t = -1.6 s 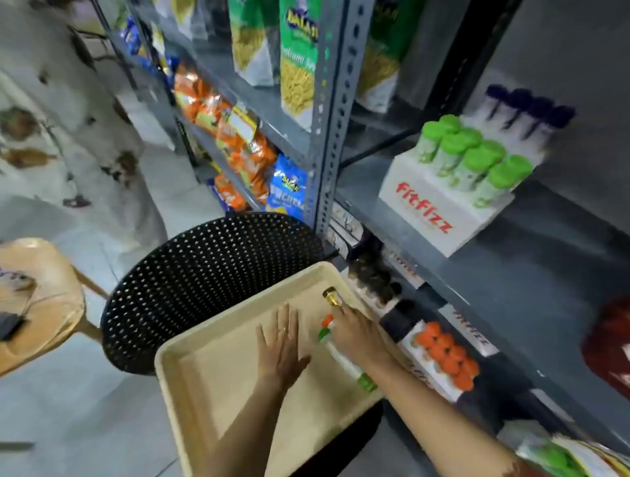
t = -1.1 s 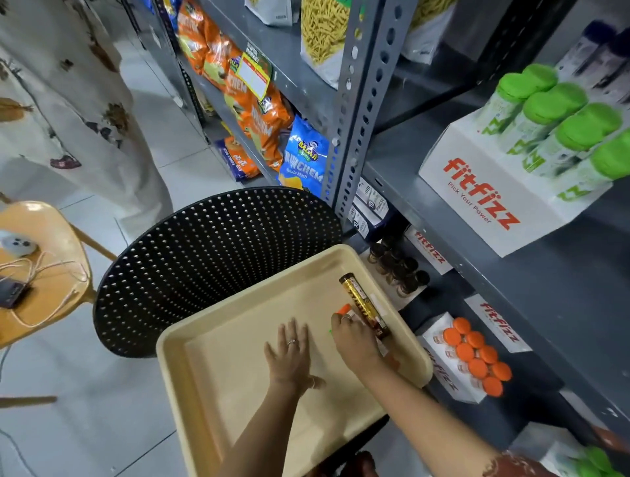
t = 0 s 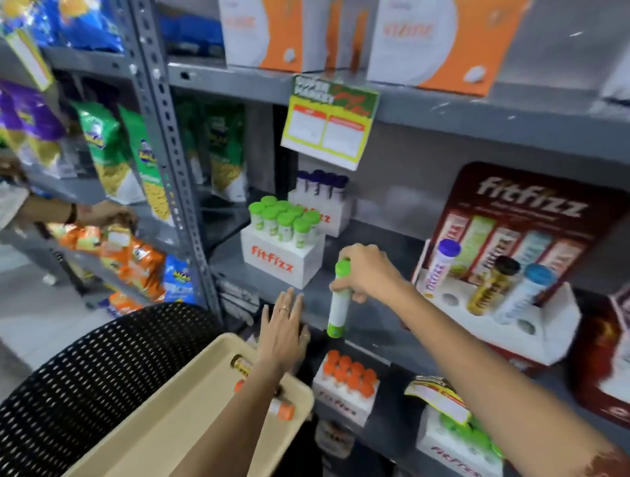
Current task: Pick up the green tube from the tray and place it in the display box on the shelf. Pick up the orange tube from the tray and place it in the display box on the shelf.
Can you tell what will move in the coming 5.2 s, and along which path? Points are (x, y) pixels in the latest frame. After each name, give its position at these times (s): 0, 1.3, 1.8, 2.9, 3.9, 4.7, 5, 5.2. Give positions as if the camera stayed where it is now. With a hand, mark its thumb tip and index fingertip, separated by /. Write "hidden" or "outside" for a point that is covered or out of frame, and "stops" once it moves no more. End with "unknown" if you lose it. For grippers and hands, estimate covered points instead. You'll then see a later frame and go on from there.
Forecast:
green-capped tube: (340, 300) (464, 276) (461, 278) hidden hidden (465, 279) stops
orange-capped tube: (270, 402) (270, 402) (270, 402) (270, 402) (264, 389) (416, 282) (495, 282) (520, 284)
left hand: (305, 323)/(298, 289) (388, 328)/(380, 301) (389, 327)/(380, 300) (213, 410)/(200, 383) (229, 426)/(207, 393) (366, 328)/(352, 290) (407, 334)/(385, 297) (408, 339)/(385, 305)
right hand: (335, 287)/(343, 275) (466, 261)/(465, 244) (472, 268)/(457, 232) (244, 360)/(235, 355) (245, 371)/(248, 356) (404, 260)/(420, 253) (486, 263)/(499, 246) (540, 268)/(531, 255)

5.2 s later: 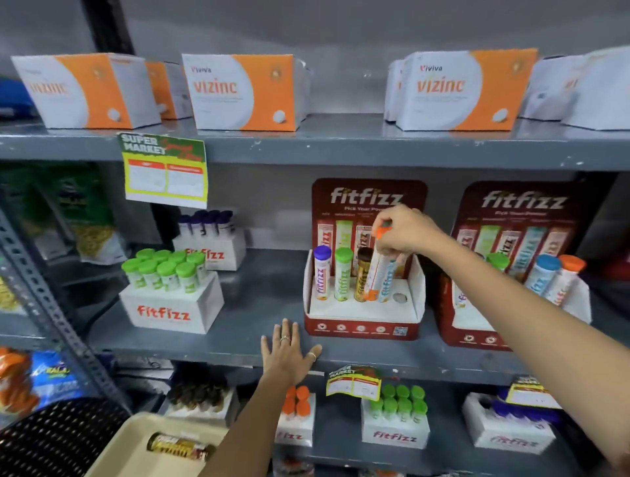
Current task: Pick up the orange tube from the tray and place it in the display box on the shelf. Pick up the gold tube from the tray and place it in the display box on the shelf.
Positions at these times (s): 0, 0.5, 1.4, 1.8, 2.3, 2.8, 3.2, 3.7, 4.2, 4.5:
orange-capped tube: (376, 266) (401, 270) (407, 271) (405, 272) (404, 278) stops
gold tube: (180, 447) (180, 447) (180, 447) (180, 447) (180, 447) (180, 447) (180, 447) (159, 445) hidden hidden
left hand: (317, 343)/(293, 319) (318, 343)/(294, 319) (318, 343)/(295, 319) (318, 343)/(295, 319) (319, 342)/(296, 319) (240, 343)/(232, 338) (154, 427)/(143, 417) outside outside outside
right hand: (382, 250)/(373, 242) (398, 251)/(389, 236) (414, 263)/(394, 226) (411, 263)/(389, 225) (409, 265)/(391, 228) (307, 280)/(300, 273) (199, 359)/(192, 357) (153, 435)/(142, 436) (162, 449)/(149, 440) (170, 444)/(152, 436)

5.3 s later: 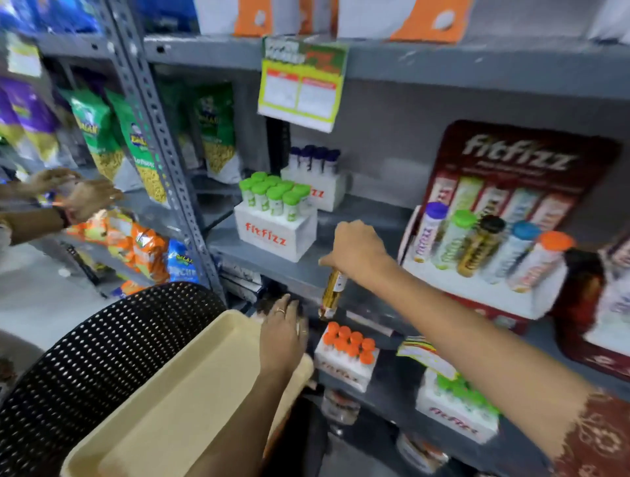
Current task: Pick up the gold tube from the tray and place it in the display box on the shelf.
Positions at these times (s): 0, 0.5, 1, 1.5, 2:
gold tube: (334, 290) (557, 285) outside outside outside
left hand: (302, 321)/(293, 300) (493, 331)/(482, 297) (580, 374)/(563, 335) (576, 381)/(553, 338) (576, 381)/(554, 338)
right hand: (321, 257)/(338, 241) (548, 243)/(576, 238) outside outside outside

